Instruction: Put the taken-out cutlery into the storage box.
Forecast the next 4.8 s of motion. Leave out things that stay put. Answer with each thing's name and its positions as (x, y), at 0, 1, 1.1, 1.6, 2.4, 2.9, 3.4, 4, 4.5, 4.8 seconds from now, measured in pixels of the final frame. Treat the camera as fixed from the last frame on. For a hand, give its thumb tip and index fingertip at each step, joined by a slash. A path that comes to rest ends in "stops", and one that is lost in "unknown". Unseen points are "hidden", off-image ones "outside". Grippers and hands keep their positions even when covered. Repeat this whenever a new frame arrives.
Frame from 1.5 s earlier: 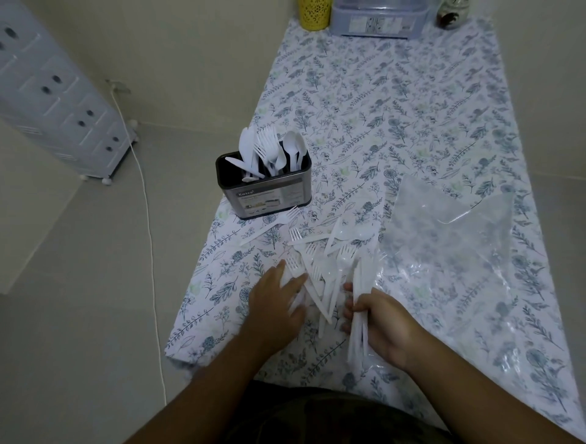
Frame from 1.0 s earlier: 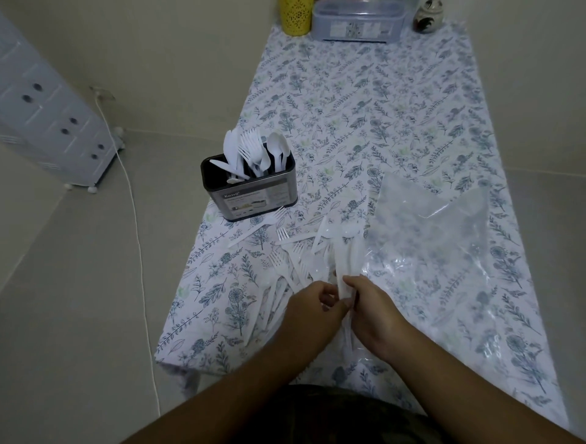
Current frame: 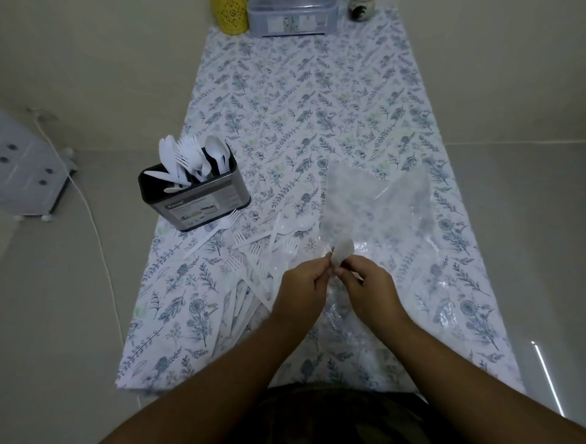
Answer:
bunch of white plastic knives: (340, 261) (116, 125) (97, 123) (146, 178) hidden hidden hidden hidden hidden hidden
bunch of white plastic forks: (252, 273) (252, 273) (252, 273) (252, 273) (252, 273) (287, 280) (273, 285) (291, 295) (275, 294) (294, 294)
left hand: (327, 266)/(330, 259) (118, 157)/(124, 148) (106, 152)/(109, 138) (138, 188)/(140, 180) (205, 261)/(205, 266) (220, 258)/(214, 254) (241, 247)/(242, 251) (236, 299)/(224, 302) (268, 298)/(264, 302) (261, 279)/(260, 285)
right hand: (338, 268)/(337, 273) (129, 155)/(120, 140) (113, 150)/(100, 137) (155, 181)/(161, 181) (259, 257)/(254, 261) (270, 273)/(263, 268) (260, 268)/(253, 271) (268, 292)/(270, 301) (261, 293)/(269, 300) (282, 287)/(272, 294)

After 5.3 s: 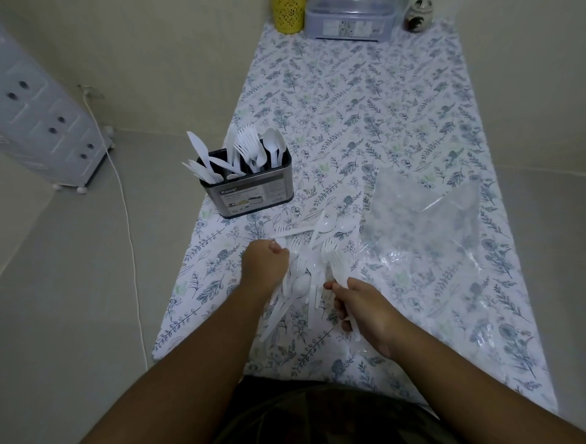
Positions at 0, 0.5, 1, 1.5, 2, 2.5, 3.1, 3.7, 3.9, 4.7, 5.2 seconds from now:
bunch of white plastic forks: (345, 291) (323, 291) (317, 293) (335, 290) (330, 290) (346, 294) (357, 296) (337, 288) (333, 289) (340, 295) (340, 284)
left hand: (284, 251)/(283, 259) (314, 276)/(320, 276) (304, 278)/(310, 275) (283, 276)/(276, 271) (303, 280)/(302, 266) (324, 282)/(328, 283) (320, 267)/(317, 263) (324, 284)/(325, 272) (320, 288)/(326, 277) (304, 258)/(292, 255) (282, 239)/(284, 236)
right hand: (334, 286)/(327, 292) (318, 280)/(307, 283) (312, 282)/(303, 294) (326, 290)/(318, 289) (321, 289)/(315, 289) (338, 294)/(331, 295) (350, 292)/(344, 290) (329, 287)/(344, 301) (321, 291)/(323, 297) (329, 294)/(326, 291) (329, 282)/(325, 280)

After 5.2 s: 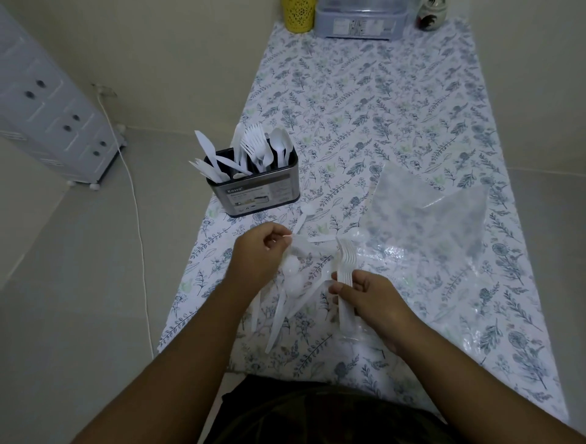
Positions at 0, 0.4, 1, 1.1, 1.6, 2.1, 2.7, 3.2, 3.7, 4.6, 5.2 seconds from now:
bunch of white plastic forks: (345, 286) (330, 283) (327, 278) (326, 277) (330, 274) (314, 240) (255, 132) (259, 150) (259, 152) hidden hidden
bunch of white plastic spoons: hidden hidden hidden hidden hidden hidden (283, 282) (283, 282) (283, 282) (341, 299) (344, 297)
left hand: (287, 239)/(290, 236) (301, 252)/(307, 244) (331, 278)/(317, 264) (334, 280)/(319, 263) (326, 279)/(325, 264) (307, 247)/(308, 225) (243, 137)/(244, 117) (231, 159)/(238, 139) (258, 290)/(255, 293) (292, 262)/(281, 261) (279, 258)/(279, 265)
right hand: (334, 284)/(330, 281) (314, 281)/(319, 291) (325, 297)/(335, 304) (327, 293)/(325, 298) (332, 283)/(320, 279) (315, 251)/(305, 243) (254, 139)/(245, 129) (275, 156)/(275, 147) (312, 268)/(307, 262) (334, 295)/(325, 295) (335, 287)/(327, 285)

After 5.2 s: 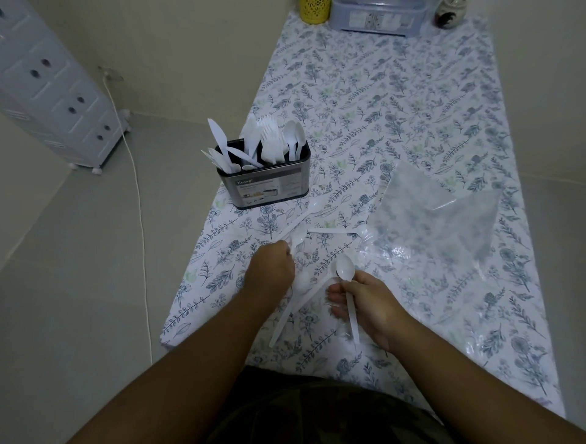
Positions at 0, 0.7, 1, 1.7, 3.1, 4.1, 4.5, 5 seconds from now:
bunch of white plastic spoons: (350, 295) (367, 300) (346, 297) (355, 298) (363, 290) (355, 280) (343, 272) (314, 125)
left hand: (286, 252)/(285, 259) (327, 281)/(325, 271) (349, 288)/(350, 286) (324, 278)/(323, 273) (338, 250)/(343, 246) (358, 284)/(362, 273) (345, 275)/(347, 263) (311, 120)/(312, 106)
right hand: (341, 284)/(333, 281) (360, 294)/(352, 286) (344, 281)/(336, 285) (344, 284)/(339, 277) (362, 279)/(354, 271) (357, 272)/(341, 263) (346, 271)/(341, 246) (321, 128)/(318, 107)

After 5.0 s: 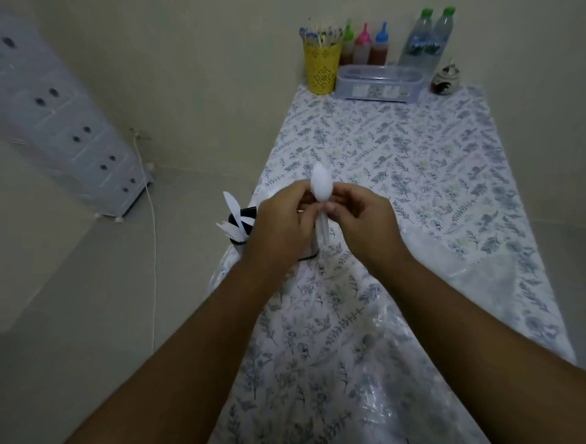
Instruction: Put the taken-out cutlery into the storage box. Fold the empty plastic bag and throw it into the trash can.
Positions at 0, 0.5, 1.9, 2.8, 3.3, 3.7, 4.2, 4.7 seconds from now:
bunch of white plastic spoons: (321, 201) (304, 202) (307, 217) (307, 217) (307, 217) (307, 217) hidden hidden
clear plastic bag: (440, 316) (440, 316) (423, 360) (430, 379) (410, 427) (428, 408) outside outside
left hand: (318, 201)/(319, 189) (298, 204)/(292, 182) (407, 306)/(399, 269) (360, 311)/(377, 349) (376, 360)/(377, 351) (401, 329)/(394, 335) outside outside
right hand: (328, 206)/(325, 188) (312, 208)/(313, 194) (471, 340)/(477, 311) (564, 393)/(518, 402) outside/(499, 407) (506, 430)/(519, 423) outside outside

